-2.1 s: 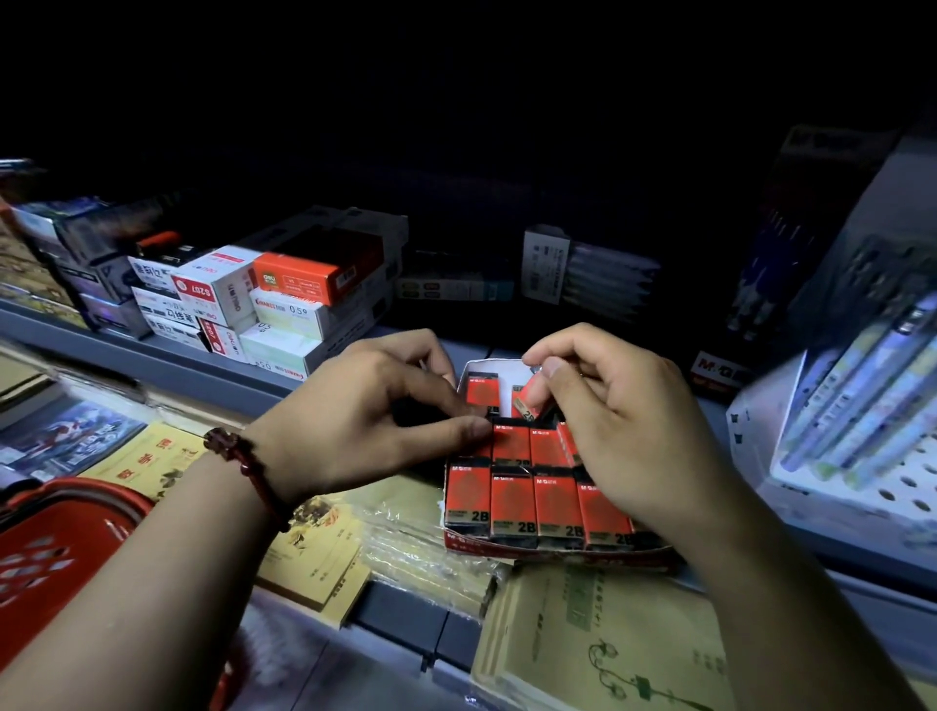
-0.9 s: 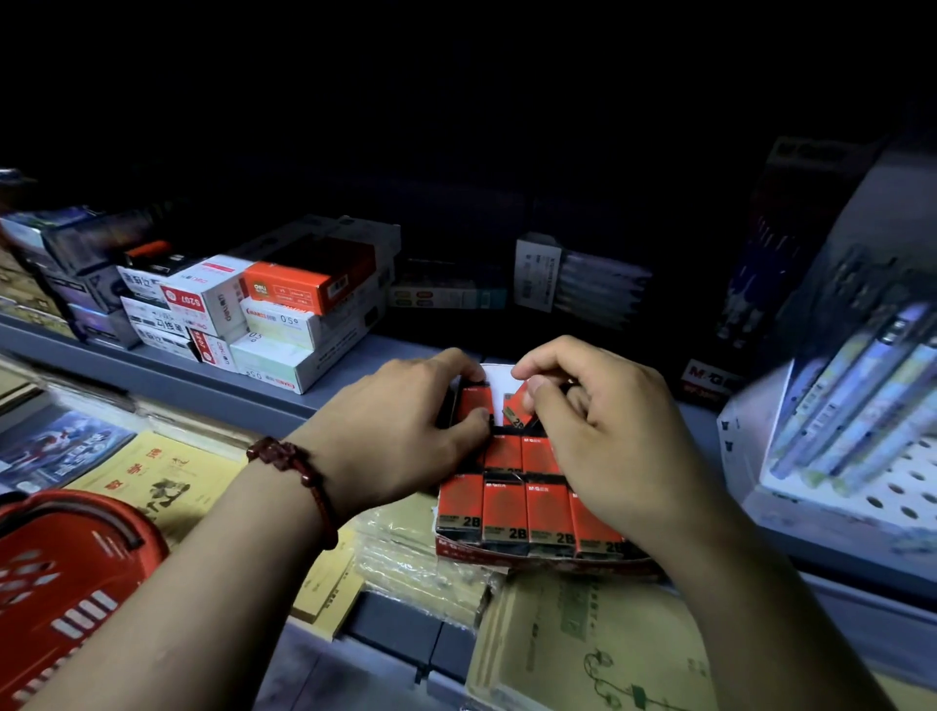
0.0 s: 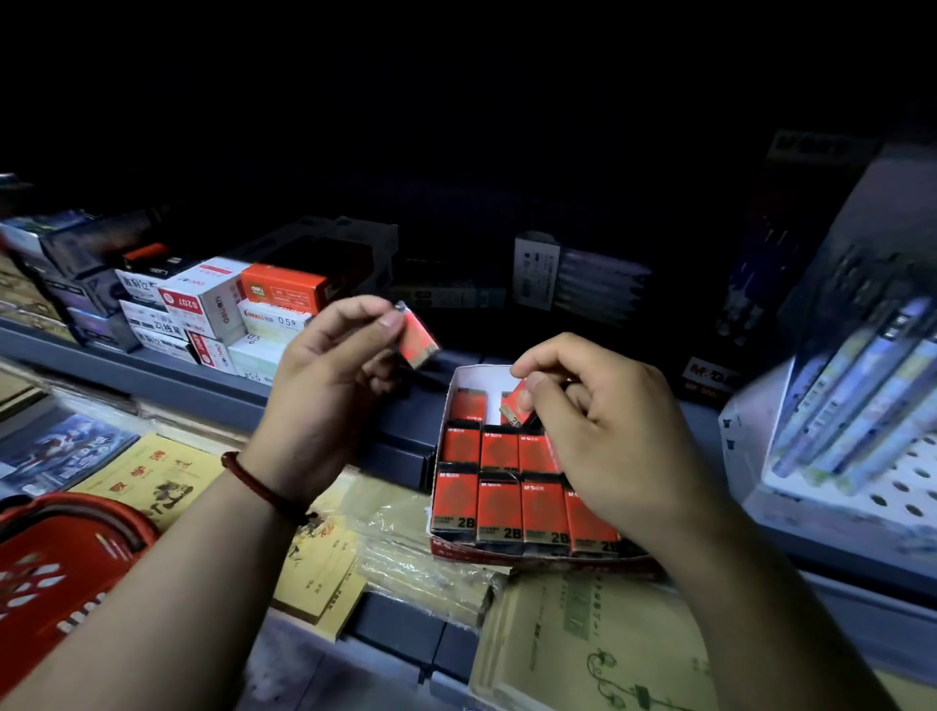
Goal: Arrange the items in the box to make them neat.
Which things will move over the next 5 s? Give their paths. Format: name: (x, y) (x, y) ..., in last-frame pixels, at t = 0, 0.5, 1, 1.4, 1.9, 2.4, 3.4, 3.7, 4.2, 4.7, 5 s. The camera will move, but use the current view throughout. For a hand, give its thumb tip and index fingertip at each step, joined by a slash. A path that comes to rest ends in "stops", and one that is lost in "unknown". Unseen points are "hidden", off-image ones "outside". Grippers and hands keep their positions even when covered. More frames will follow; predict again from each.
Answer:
red 2B eraser: (414, 336) (431, 351) (416, 396) hidden hidden hidden hidden hidden hidden hidden hidden
red 2B eraser: (517, 406) (503, 408) (493, 409) (501, 411) (505, 412) (511, 409) (515, 399) (515, 410) hidden hidden hidden
red 2B eraser: (468, 406) (468, 406) (468, 406) (465, 403) (469, 403) (473, 403) (477, 400) (473, 406) (472, 406) (482, 401) (484, 381)
left hand: (404, 326)/(397, 312) (414, 337)/(414, 324) (410, 374)/(416, 367) (484, 401)/(483, 378) (487, 396)/(474, 397) (468, 405)/(477, 379) (435, 392)/(442, 389) (446, 389)/(455, 374) (450, 393)/(457, 374) (450, 394)/(454, 373) (494, 400)/(493, 380)
right hand: (538, 380)/(515, 382) (512, 395)/(489, 397) (490, 393)/(468, 374) (524, 385)/(501, 379) (529, 387)/(509, 386) (494, 404)/(474, 368) (488, 402)/(470, 372) (481, 407)/(472, 395) (461, 394)/(471, 390) (487, 389)/(487, 372) (486, 369)/(481, 349)

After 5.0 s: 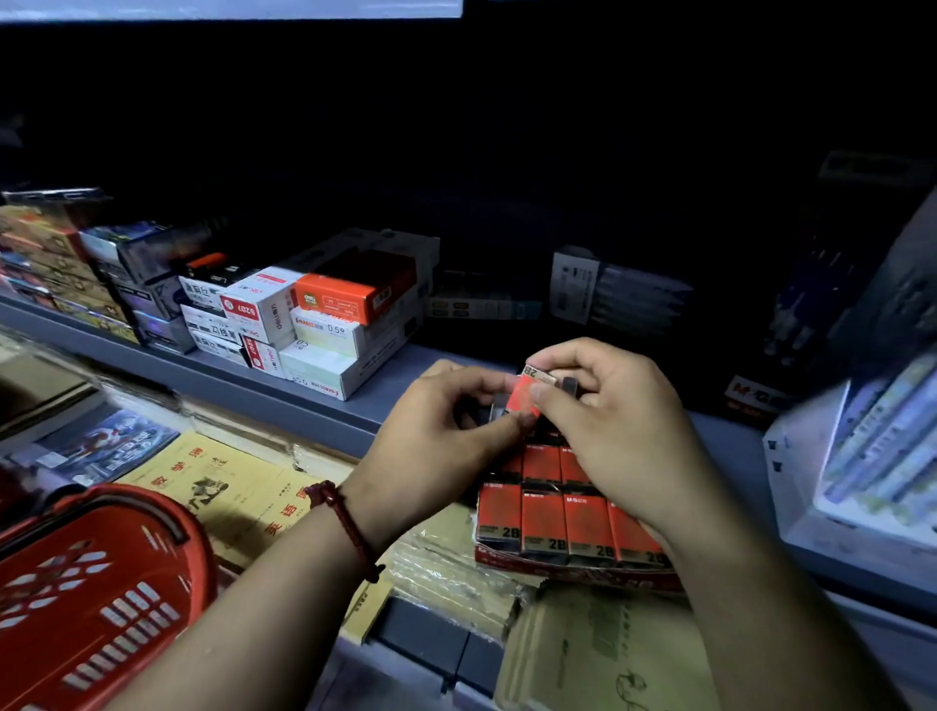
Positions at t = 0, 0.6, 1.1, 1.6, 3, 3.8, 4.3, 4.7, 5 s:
red 2B eraser: hidden (545, 424) (544, 420) (543, 420) (545, 418) (542, 398) (528, 388) (503, 402) (495, 403)
red 2B eraser: (529, 393) (510, 389) (513, 419) (508, 418) stops
left hand: (536, 412)/(536, 392) (493, 361)/(512, 352) (501, 402)/(512, 390) (457, 415)/(447, 350) (499, 407)/(532, 390) (536, 439)/(535, 406) (507, 400)/(506, 399) (501, 377)/(510, 374) (494, 373)/(511, 371)
right hand: (530, 381)/(524, 362) (547, 381)/(533, 381) (558, 379)/(535, 376) (557, 380)/(535, 375) (557, 382)/(542, 367) (579, 381)/(560, 359) (569, 381)/(558, 365) (569, 387)/(542, 387) (542, 381)/(529, 379)

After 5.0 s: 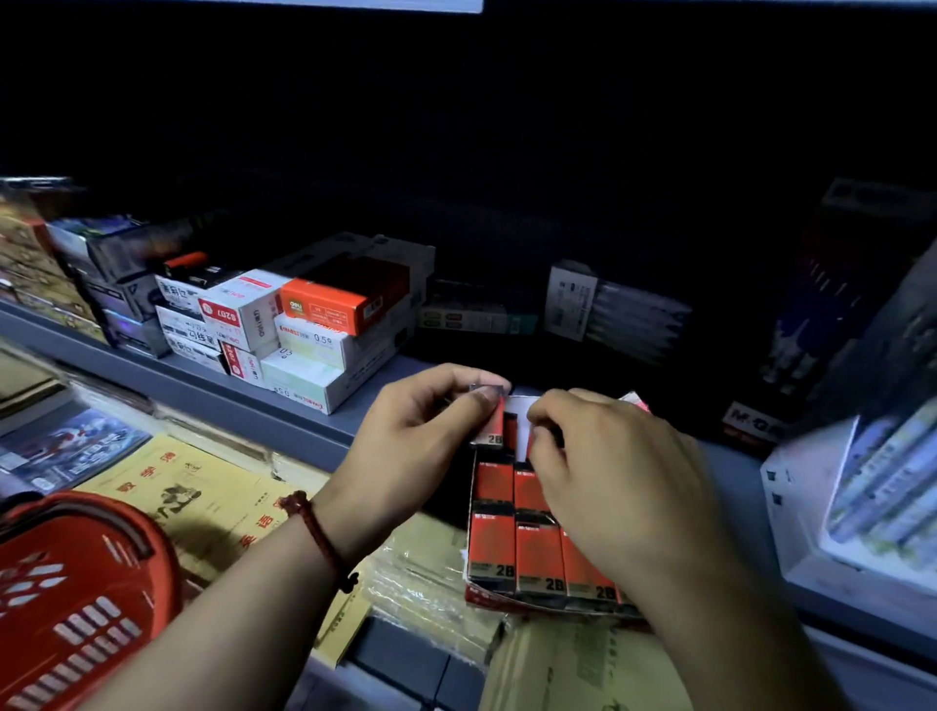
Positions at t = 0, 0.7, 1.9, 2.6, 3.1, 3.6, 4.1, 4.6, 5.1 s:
red 2B eraser: (489, 425) (494, 463) (499, 480) stops
red 2B eraser: (541, 446) (535, 447) (512, 432) (532, 421) (543, 405) (546, 429) (537, 426) (537, 444) (535, 450)
left hand: (489, 392)/(507, 391) (505, 430)/(516, 425) (543, 426)/(541, 411) (515, 399)/(518, 398) (513, 398)/(524, 394) (507, 420)/(521, 401) (517, 421)/(527, 399) (505, 424)/(521, 401) (505, 445)/(499, 433)
right hand: (541, 404)/(525, 401) (537, 426)/(519, 411) (564, 431)/(528, 390) (560, 424)/(539, 390) (552, 400)/(549, 386) (566, 412)/(551, 369) (555, 407)/(539, 396) (543, 414)/(538, 400) (567, 413)/(537, 364)

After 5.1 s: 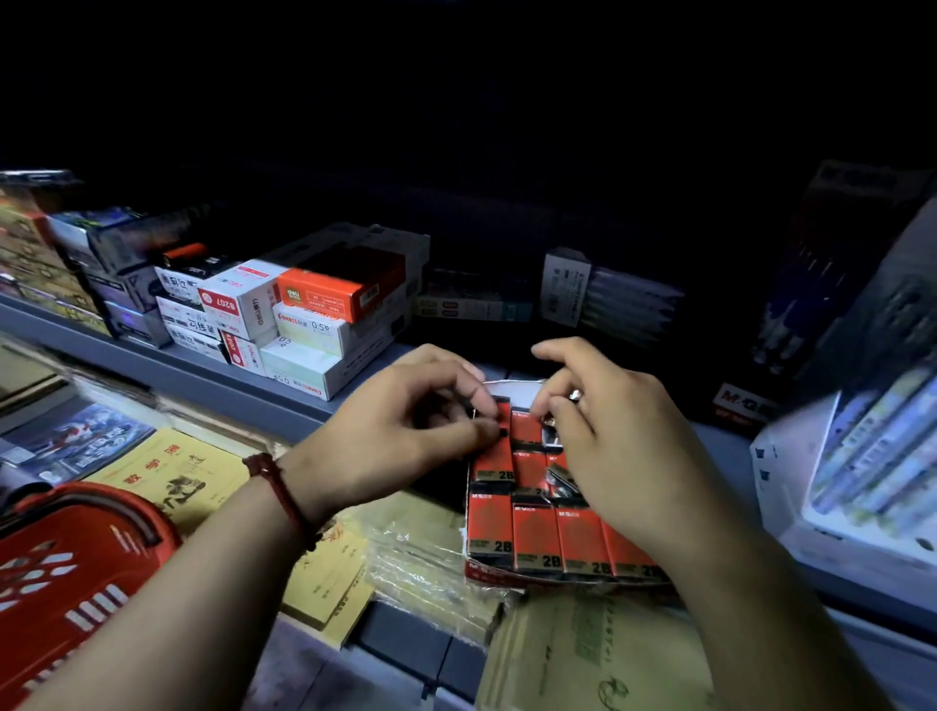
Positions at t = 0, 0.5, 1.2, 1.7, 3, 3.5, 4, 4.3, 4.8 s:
red 2B eraser: (493, 459) (504, 440) (542, 407) (534, 417) stops
red 2B eraser: hidden hidden (578, 417) (578, 417) (566, 412) (535, 393) (507, 443) (500, 457) (497, 451)
red 2B eraser: hidden hidden hidden (616, 397) (604, 395) (579, 368) (556, 415) (549, 445) (546, 455)
left hand: (499, 426)/(493, 415) (503, 461)/(512, 410) (534, 397)/(524, 377) (526, 409)/(524, 390) (540, 428)/(534, 395) (510, 390)/(527, 377) (502, 422)/(516, 418) (507, 415)/(513, 427) (520, 391)/(513, 414)
right hand: (560, 395)/(530, 348) (552, 400)/(526, 395) (602, 365)/(575, 360) (620, 387)/(603, 371) (567, 403)/(578, 378) (544, 387)/(547, 357) (566, 372)/(540, 382) (540, 401)/(558, 415) (610, 406)/(612, 409)

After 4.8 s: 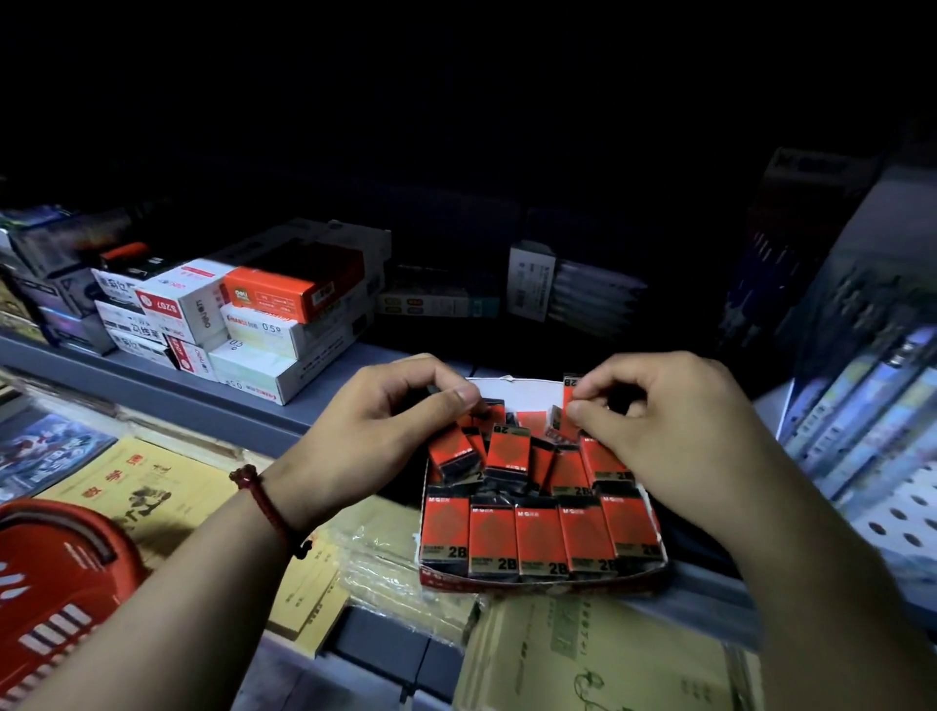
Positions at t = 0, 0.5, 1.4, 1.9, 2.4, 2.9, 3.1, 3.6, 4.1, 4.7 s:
red 2B eraser: (571, 408) (585, 410) (580, 402) (580, 410) (567, 408) (500, 375) (490, 386) (468, 375) (482, 391) (482, 390)
red 2B eraser: hidden hidden hidden hidden hidden hidden hidden (563, 430) (573, 411) (608, 430)
left hand: (479, 389)/(474, 413) (478, 395)/(475, 416) (475, 396)/(471, 420) (476, 395)/(472, 417) (476, 394)/(473, 417) (471, 392)/(480, 347) (474, 402)/(481, 374) (451, 380)/(459, 343) (460, 383)/(473, 366) (463, 381)/(468, 355)
right hand: (572, 402)/(573, 404) (523, 421)/(566, 402) (565, 397)/(553, 367) (574, 407)/(560, 378) (566, 399)/(562, 377) (512, 379)/(508, 348) (509, 402)/(492, 369) (558, 421)/(567, 416) (586, 378)/(570, 391) (618, 388)/(589, 395)

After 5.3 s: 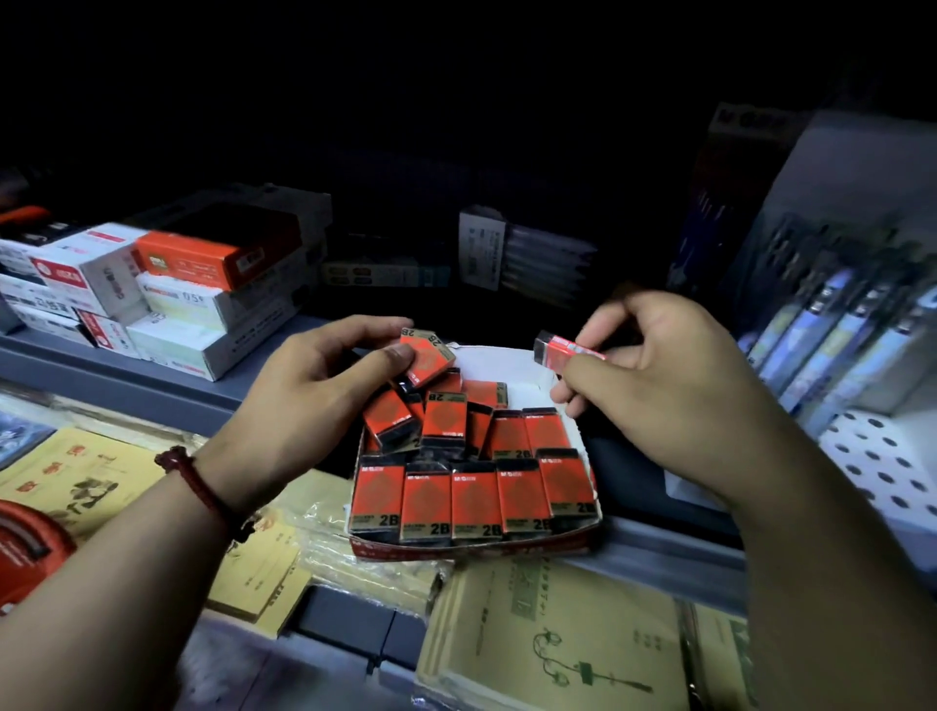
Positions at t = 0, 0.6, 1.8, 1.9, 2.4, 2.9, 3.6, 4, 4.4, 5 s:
red 2B eraser: (423, 358) (423, 359) (427, 359) (426, 358) (427, 357) (425, 357) (426, 360) (426, 361) (415, 359) (396, 342)
red 2B eraser: (568, 356) (537, 375) hidden hidden hidden hidden (545, 427) stops
red 2B eraser: (485, 394) (485, 394) (485, 394) (479, 393) (484, 396) (478, 394) (507, 367) (503, 353) (475, 353) (477, 360)
left hand: (404, 348)/(416, 331) (402, 350)/(417, 333) (404, 349)/(420, 335) (403, 351)/(418, 335) (407, 346)/(418, 335) (409, 350)/(425, 314) (404, 348)/(435, 333) (403, 347)/(434, 330) (390, 352)/(415, 329) (399, 346)/(405, 322)
right hand: (563, 354)/(572, 355) (542, 364)/(538, 354) (495, 367)/(482, 371) (489, 377)/(486, 395) (495, 385)/(504, 401) (459, 374)/(485, 400) (513, 345)/(515, 358) (512, 332)/(517, 334) (480, 333)/(503, 332) (480, 345)/(495, 339)

